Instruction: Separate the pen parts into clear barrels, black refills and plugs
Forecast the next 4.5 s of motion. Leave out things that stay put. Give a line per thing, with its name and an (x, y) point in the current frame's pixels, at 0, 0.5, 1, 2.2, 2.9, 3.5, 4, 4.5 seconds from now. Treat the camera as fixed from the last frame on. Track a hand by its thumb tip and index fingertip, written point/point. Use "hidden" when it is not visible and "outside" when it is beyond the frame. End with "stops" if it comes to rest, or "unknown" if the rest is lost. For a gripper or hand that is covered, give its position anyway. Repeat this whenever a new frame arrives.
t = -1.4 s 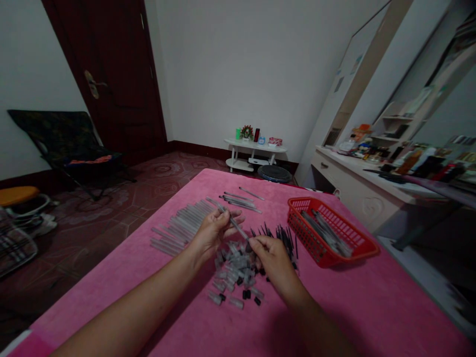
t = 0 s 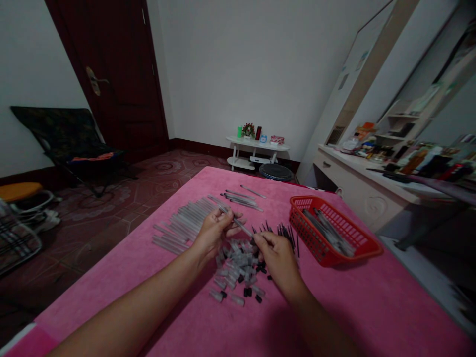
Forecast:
clear pen barrel: (237, 221) (235, 221) (235, 220) (216, 206) (216, 208) (216, 199) hidden hidden
black pen refill: hidden hidden hidden (252, 250) (274, 255) hidden hidden hidden
left hand: (236, 211)/(231, 212) (237, 213)/(232, 213) (236, 212)/(231, 212) (214, 197)/(212, 199) (216, 198)/(213, 200) (226, 199)/(230, 197) (236, 205)/(239, 206) (249, 211)/(248, 209)
right hand: (254, 236)/(253, 246) (252, 240)/(253, 246) (253, 237)/(253, 248) (272, 271)/(273, 276) (277, 255)/(283, 258) (258, 248)/(260, 252) stops

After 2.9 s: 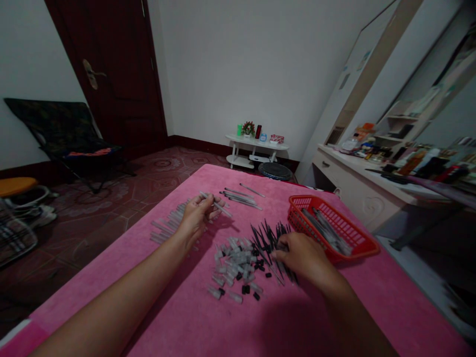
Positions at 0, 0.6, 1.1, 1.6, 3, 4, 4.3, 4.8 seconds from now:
clear pen barrel: (245, 204) (245, 204) (245, 204) (249, 206) (236, 217) (240, 222) stops
left hand: (215, 196)/(213, 197) (226, 196)/(229, 195) (235, 203)/(238, 204) (248, 210)/(247, 207) (233, 206)/(230, 206) (240, 213)/(236, 213) stops
right hand: (275, 254)/(281, 256) (257, 246)/(258, 250) (258, 245)/(259, 251) (260, 243)/(260, 248) (242, 253)/(240, 250) (256, 234)/(254, 243) (254, 236)/(254, 240) (256, 233)/(257, 248)

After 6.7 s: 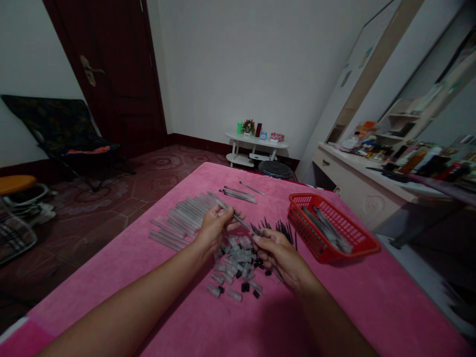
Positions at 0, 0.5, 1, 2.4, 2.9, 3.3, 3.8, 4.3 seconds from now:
clear pen barrel: (234, 215) (220, 205) (212, 197) hidden hidden hidden hidden hidden
black pen refill: (252, 233) (272, 245) (271, 240) hidden hidden hidden hidden hidden
left hand: (236, 207)/(231, 209) (221, 193)/(218, 195) (214, 185)/(213, 189) (229, 203)/(227, 201) (234, 218)/(236, 217) stops
right hand: (253, 238)/(255, 241) (280, 257)/(285, 265) (275, 240)/(277, 247) (265, 231)/(260, 225) (245, 202)/(255, 189) (235, 192)/(247, 186) (237, 204)/(235, 199) (243, 201)/(241, 202)

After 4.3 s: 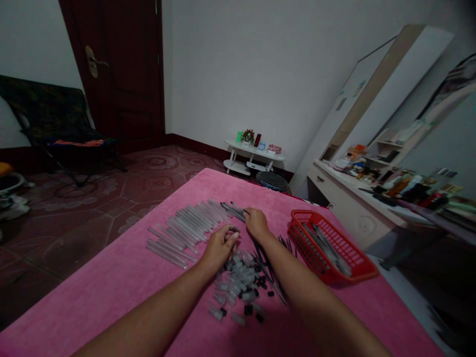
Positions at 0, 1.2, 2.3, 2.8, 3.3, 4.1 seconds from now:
clear pen barrel: hidden (224, 225) (228, 232) (228, 234) (234, 238) (243, 245)
left hand: (240, 233)/(241, 233) (224, 223)/(223, 217) (227, 222)/(226, 222) (229, 223)/(227, 221) unknown
right hand: (245, 213)/(242, 214) (230, 273)/(233, 294) (271, 262)/(269, 264) (259, 275)/(250, 267) (265, 241)/(261, 246) (261, 246)/(263, 259)

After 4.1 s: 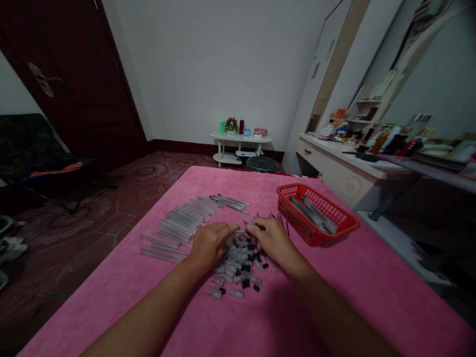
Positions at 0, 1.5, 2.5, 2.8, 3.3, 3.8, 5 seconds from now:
right hand: (247, 227)/(251, 237) (247, 235)/(248, 235) (267, 235)/(266, 232) (269, 238)/(269, 235) (272, 238)/(269, 235) (274, 234)/(269, 231) (267, 241)/(263, 238)

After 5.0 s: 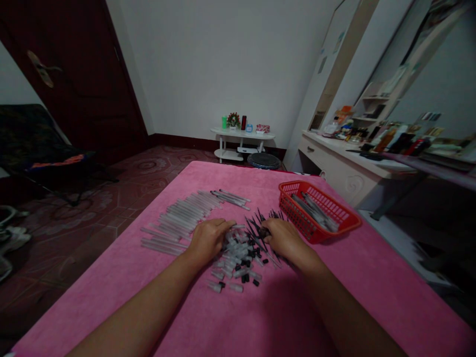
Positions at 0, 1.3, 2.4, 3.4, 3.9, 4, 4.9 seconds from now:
clear pen barrel: (232, 226) (224, 216) (229, 220) stops
black pen refill: hidden (269, 210) (275, 240) hidden hidden hidden hidden
left hand: (220, 234)/(235, 224) (217, 225)/(227, 216) (225, 227)/(230, 220) stops
right hand: (268, 237)/(264, 234) (293, 208)/(295, 217) (293, 247)/(286, 241) (274, 255)/(269, 243) (266, 236)/(263, 236) stops

